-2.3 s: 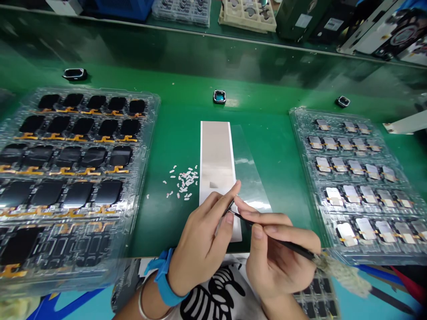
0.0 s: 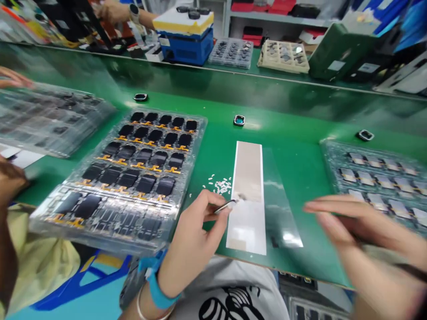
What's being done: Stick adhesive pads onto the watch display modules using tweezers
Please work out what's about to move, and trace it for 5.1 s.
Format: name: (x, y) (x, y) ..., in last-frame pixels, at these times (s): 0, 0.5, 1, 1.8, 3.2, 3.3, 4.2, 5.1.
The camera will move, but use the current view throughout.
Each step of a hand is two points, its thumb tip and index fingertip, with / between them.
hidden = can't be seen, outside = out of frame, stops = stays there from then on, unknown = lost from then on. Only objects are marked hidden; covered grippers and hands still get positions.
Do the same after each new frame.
black tweezers with taped handle: (394, 260) (238, 229) (244, 209) (251, 184) (300, 242) (301, 254) (312, 221) (303, 221)
watch display module: (225, 206) (224, 198) (222, 200) (223, 198) (234, 245) (235, 246) (243, 206) (244, 205)
beige adhesive pad: (243, 246) (243, 246) (243, 246) (243, 246) (243, 246) (243, 246) (253, 204) (244, 208)
left hand: (223, 210)/(226, 210) (229, 201)/(231, 202) (228, 201)/(230, 204) (224, 197)/(220, 198) (230, 252)/(241, 246) (229, 254)/(240, 248) (244, 206)/(238, 203) (236, 203)/(239, 203)
right hand: (297, 215)/(291, 207) (246, 203)/(236, 196) (243, 191)/(237, 194) (229, 195)/(232, 204) (269, 243)/(270, 239) (266, 249)/(267, 244) (282, 211)/(294, 212) (272, 210)/(282, 214)

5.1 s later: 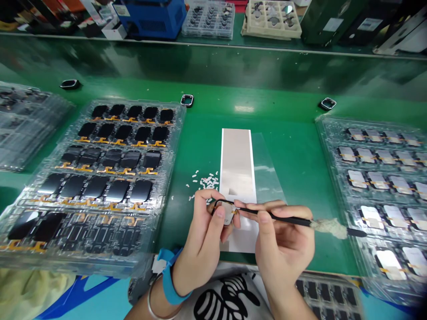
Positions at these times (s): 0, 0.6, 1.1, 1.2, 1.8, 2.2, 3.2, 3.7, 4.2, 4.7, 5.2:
black tweezers with taped handle: (299, 221) (325, 221) (344, 223) (344, 224) (344, 230) (346, 232) (342, 240) (336, 237) (344, 234) (356, 264) (334, 251)
watch display module: (224, 212) (229, 219) (237, 262) (237, 261) (245, 255) (242, 251) (265, 258) (266, 256) (261, 248) (249, 218) (246, 213)
beige adhesive pad: (227, 212) (231, 222) (238, 265) (238, 265) (249, 263) (249, 257) hidden hidden hidden hidden hidden
small black adhesive strip: hidden hidden (269, 238) (269, 238) (269, 238) (269, 238) (269, 238) (269, 238) (269, 238) (260, 222) (250, 214)
left hand: (220, 204)/(224, 203) (230, 215)/(227, 215) (239, 232)/(246, 257) (239, 232)/(247, 255) (236, 268)/(255, 253) (240, 274)/(256, 250) (269, 262)/(269, 263) (270, 259)/(274, 258) (267, 250)/(273, 251) (251, 220)/(263, 193) (250, 217)/(258, 186)
right hand: (261, 209)/(273, 215) (287, 206)/(302, 211) (303, 211)/(320, 215) (303, 212)/(319, 215) (300, 227)/(311, 225) (301, 227)/(313, 226) (298, 241)/(303, 238) (295, 240)/(300, 237) (307, 233)/(316, 235) (297, 236)/(317, 246) (279, 228)/(300, 235)

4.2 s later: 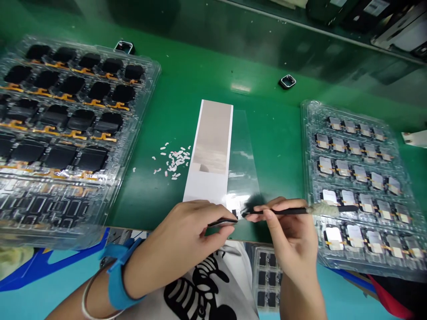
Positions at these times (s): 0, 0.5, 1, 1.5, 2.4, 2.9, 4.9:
black tweezers with taped handle: (300, 211) (299, 234) (283, 222) (283, 228) (280, 216) (276, 223) (351, 129)
watch display module: (223, 222) (214, 194) (209, 188) (209, 189) (209, 187) (208, 187) hidden
watch display module: (91, 159) (91, 159) (91, 159) (91, 159) (91, 159) (91, 159) (87, 181)
small black adhesive strip: (235, 214) (221, 196) (214, 188) hidden hidden hidden hidden
left hand: (229, 224)/(235, 226) (215, 195)/(232, 170) (213, 192)/(227, 161) (212, 191)/(227, 162) (211, 191)/(226, 159) (210, 190)/(224, 158) (100, 182)/(110, 149)
right hand: (268, 210)/(276, 211) (252, 209)/(267, 217) (238, 202)/(253, 207) (236, 205)/(255, 208) (238, 198)/(253, 202) (231, 201)/(247, 204) (308, 132)/(309, 131)

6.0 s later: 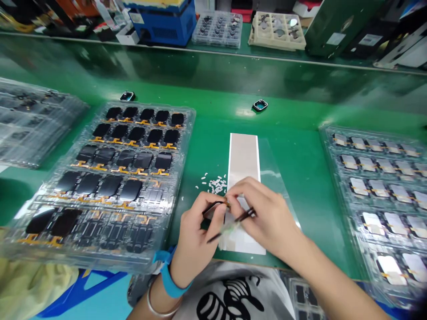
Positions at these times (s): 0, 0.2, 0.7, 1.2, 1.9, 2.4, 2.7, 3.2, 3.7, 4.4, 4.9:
black tweezers with taped handle: (235, 223) (235, 178) (247, 184) (248, 193) (295, 234) (287, 256) (337, 257) (314, 222) (306, 221) (309, 220) (349, 235)
watch display module: (214, 210) (213, 209) (210, 207) (212, 207) (220, 234) (226, 232) (226, 221) (236, 214) (237, 215) (238, 215) (258, 231)
beige adhesive pad: (230, 245) (230, 245) (230, 245) (230, 245) (230, 245) (230, 245) (257, 242) (244, 211) (240, 217) (240, 217) hidden
left hand: (223, 205)/(226, 208) (214, 202)/(217, 204) (216, 202)/(214, 202) (215, 202)/(215, 201) (224, 232)/(227, 230) (230, 232)/(233, 231) (232, 218)/(230, 220) (242, 209)/(239, 207) (233, 208)/(239, 205) (237, 211)/(237, 209) (260, 233)/(260, 231)
right hand: (235, 197)/(229, 202) (222, 185)/(227, 189) (219, 200)/(223, 211) (220, 199)/(224, 209) (272, 230)/(262, 235) (257, 251)/(257, 250) (297, 244)/(306, 249) (285, 212)/(296, 215) (276, 211)/(288, 215) (277, 212)/(286, 215) (309, 231)/(321, 230)

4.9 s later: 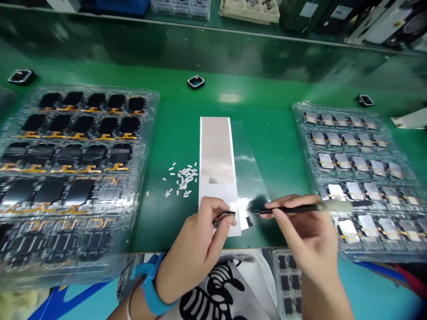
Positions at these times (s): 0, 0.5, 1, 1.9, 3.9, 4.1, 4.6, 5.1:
black tweezers with taped handle: (310, 208) (299, 210) (296, 210) (308, 242) hidden hidden hidden (270, 198)
watch display module: (225, 217) (245, 230) (245, 230) (227, 208) (96, 240) (94, 236) stops
watch display module: outside outside outside outside outside outside outside (173, 211)
left hand: (228, 218)/(229, 216) (245, 240)/(247, 241) (244, 240)/(252, 237) (229, 212)/(241, 179) (80, 241)/(103, 219) (19, 233)/(24, 226) outside (182, 215)/(183, 211)
right hand: (276, 210)/(286, 207) (268, 217)/(274, 213) (270, 214)/(276, 212) (257, 220)/(280, 229) unknown

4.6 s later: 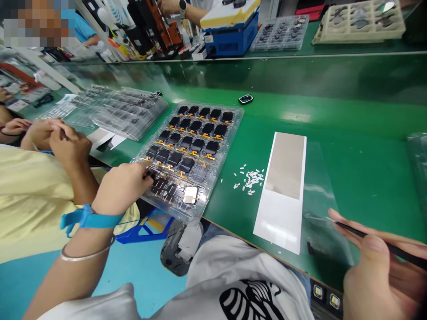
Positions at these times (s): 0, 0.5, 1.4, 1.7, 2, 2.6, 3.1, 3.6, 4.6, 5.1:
black tweezers with taped handle: hidden (366, 220) (273, 226) (267, 221) (278, 203) (286, 177) (282, 188) (281, 189) (285, 186) (383, 181)
watch display module: (145, 175) (252, 196) (252, 194) (253, 196) (250, 196) (250, 190) (250, 191) (252, 192) (252, 192) (260, 197)
left hand: (148, 169)/(150, 169) (257, 204)/(260, 200) (264, 198)/(265, 198) (262, 198)/(266, 199) (261, 198)/(263, 199) (253, 192)/(249, 190) (249, 191)/(249, 192) (247, 190)/(248, 191) (255, 195)/(248, 192) (256, 200)/(257, 200)

